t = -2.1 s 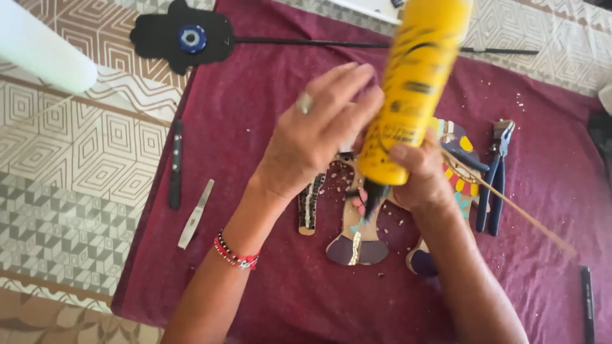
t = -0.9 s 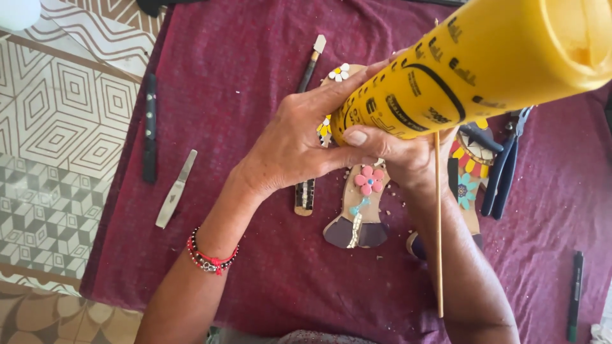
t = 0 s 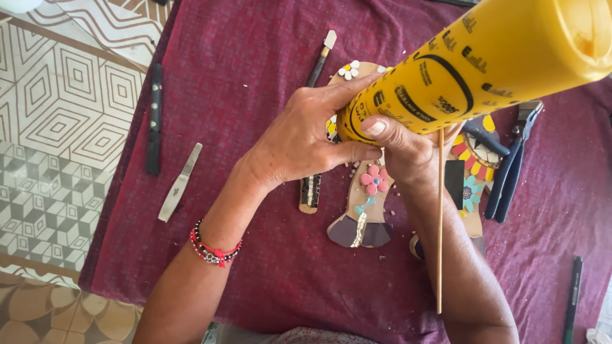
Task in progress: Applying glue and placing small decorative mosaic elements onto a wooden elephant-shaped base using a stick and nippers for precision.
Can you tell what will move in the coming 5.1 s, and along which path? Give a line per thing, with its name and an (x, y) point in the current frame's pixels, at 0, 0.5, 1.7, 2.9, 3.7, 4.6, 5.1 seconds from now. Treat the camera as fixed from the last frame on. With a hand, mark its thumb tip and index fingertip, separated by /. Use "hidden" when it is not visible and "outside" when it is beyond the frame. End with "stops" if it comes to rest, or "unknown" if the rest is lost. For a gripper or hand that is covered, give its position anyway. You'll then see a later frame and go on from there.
yellow glue bottle: (467, 67) (465, 67) (472, 77) (473, 79) (473, 83) (484, 95) (486, 86)
right hand: (371, 117)/(413, 72) (374, 114)/(417, 73) (380, 116)/(412, 78) (379, 116)/(417, 70) (378, 120)/(406, 75) (379, 138)/(428, 75) (376, 139)/(427, 74)

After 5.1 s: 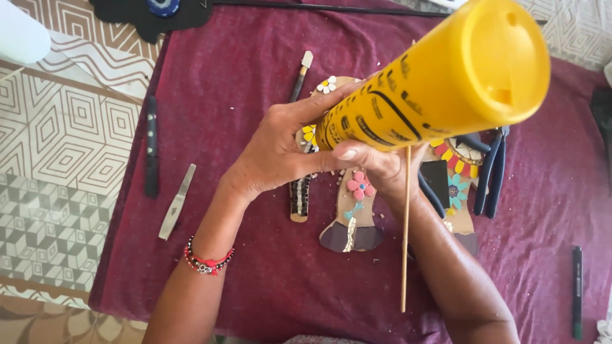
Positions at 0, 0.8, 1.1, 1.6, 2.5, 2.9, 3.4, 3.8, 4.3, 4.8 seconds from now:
yellow glue bottle: (430, 91) (438, 111) (329, 180) (352, 65) outside (365, 21) stops
thin wooden stick: (408, 178) (411, 178) (384, 184) (446, 147) (424, 148) (424, 216) (388, 223) (400, 211) (398, 217) (402, 219)
left hand: (355, 156)/(355, 87) (351, 161)/(356, 91) (291, 141)/(343, 103) (376, 136)/(350, 32) (387, 45)/outside (332, 129)/(342, 122) (320, 152)/(340, 141) (336, 163)/(331, 135) (331, 160)/(318, 142) (331, 161)/(316, 147)
right hand: (343, 146)/(384, 84) (385, 155)/(345, 97) (334, 134)/(337, 85) (425, 47)/outside (402, 53)/(391, 24) (372, 159)/(366, 155) (364, 171)/(362, 167) (346, 158)/(344, 151) (335, 163)/(335, 155) (338, 162)/(336, 157)

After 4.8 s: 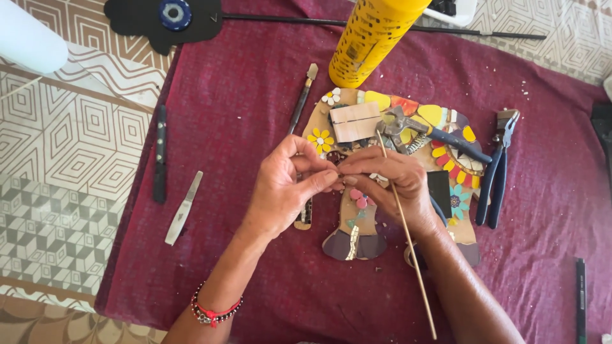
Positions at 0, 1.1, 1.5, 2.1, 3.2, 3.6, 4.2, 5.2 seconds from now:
thin wooden stick: (406, 234) (360, 201) (358, 200) (358, 199) (410, 201) (388, 205) (375, 204) (413, 223)
left hand: (336, 175)/(322, 161) (291, 152)/(294, 126) (292, 154)/(293, 126) (299, 165)/(302, 129) (304, 167)/(319, 132) (301, 168)/(320, 133) (290, 166)/(301, 124) (309, 165)/(331, 138)
right hand: (343, 176)/(341, 171) (331, 158)/(328, 154) (328, 158)/(325, 153) (329, 159)/(324, 155) (370, 132)/(362, 125) (354, 161)/(352, 155) (348, 161)/(343, 164) (369, 168)/(363, 163)

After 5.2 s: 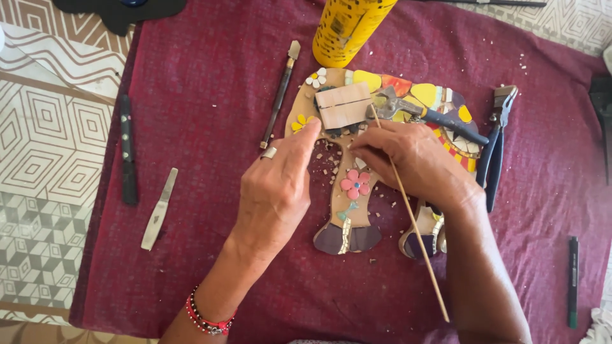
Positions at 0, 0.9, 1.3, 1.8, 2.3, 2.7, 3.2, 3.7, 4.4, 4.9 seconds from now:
thin wooden stick: (409, 212) (398, 190) (373, 188) (365, 192) (354, 195) (367, 198) (371, 197) (373, 199) (372, 198) (365, 201)
left hand: (296, 154)/(319, 123) (298, 147)/(322, 114) (297, 147)/(320, 114) (276, 142)/(285, 99) (281, 145)/(290, 102) (285, 148)/(295, 108) (303, 154)/(296, 109) (303, 152)/(294, 110) (302, 150)/(292, 105) (308, 153)/(294, 118)
right hand: (361, 155)/(355, 150) (373, 136)/(369, 142) (345, 143)/(344, 138) (339, 145)/(337, 144) (320, 149)/(314, 146) (319, 147)/(314, 141) (320, 147)/(318, 141) (322, 148)/(319, 143) (322, 148)/(315, 144) (316, 156)/(316, 150)

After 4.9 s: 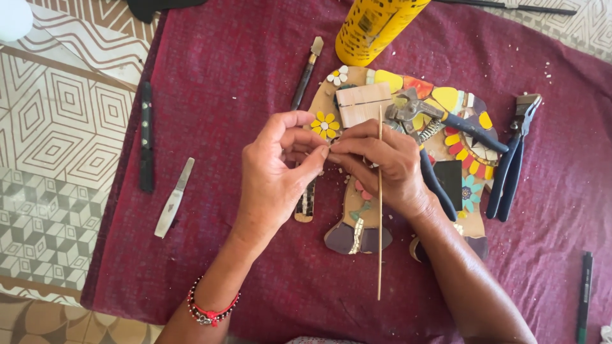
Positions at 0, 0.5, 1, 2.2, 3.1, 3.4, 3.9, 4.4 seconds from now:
thin wooden stick: (381, 203) (382, 203) (374, 194) (366, 192) stops
left hand: (325, 151)/(313, 115) (322, 150)/(313, 117) (315, 152)/(320, 116) (302, 141)/(306, 107) (300, 143)/(309, 110) (293, 146)/(306, 105) stops
right hand: (332, 154)/(333, 148) (334, 148)/(335, 144) (341, 144)/(340, 141) (339, 145)/(332, 145) (340, 143)/(334, 145) (342, 148)/(335, 147) stops

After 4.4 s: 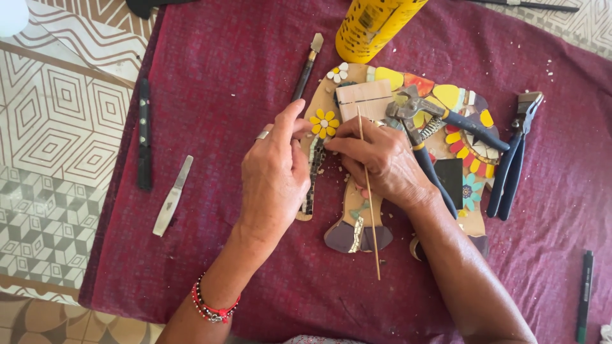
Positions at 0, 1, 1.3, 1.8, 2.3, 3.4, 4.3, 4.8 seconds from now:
thin wooden stick: (369, 193) (385, 200) (387, 205) (397, 203) (381, 196) (368, 185) (426, 176) (442, 176)
left hand: (293, 145)/(304, 103) (292, 145)/(301, 102) (305, 146)/(322, 102) (319, 149)/(354, 120) (296, 144)/(303, 95) (323, 146)/(310, 99) (383, 149)/(402, 123) (390, 147)/(403, 100)
right hand: (345, 147)/(335, 149) (354, 147)/(349, 167) (352, 148)/(348, 163) (362, 150)/(359, 148) (349, 149)/(343, 142) (340, 144)/(337, 117) (405, 146)/(429, 112) (409, 188)/(467, 123)

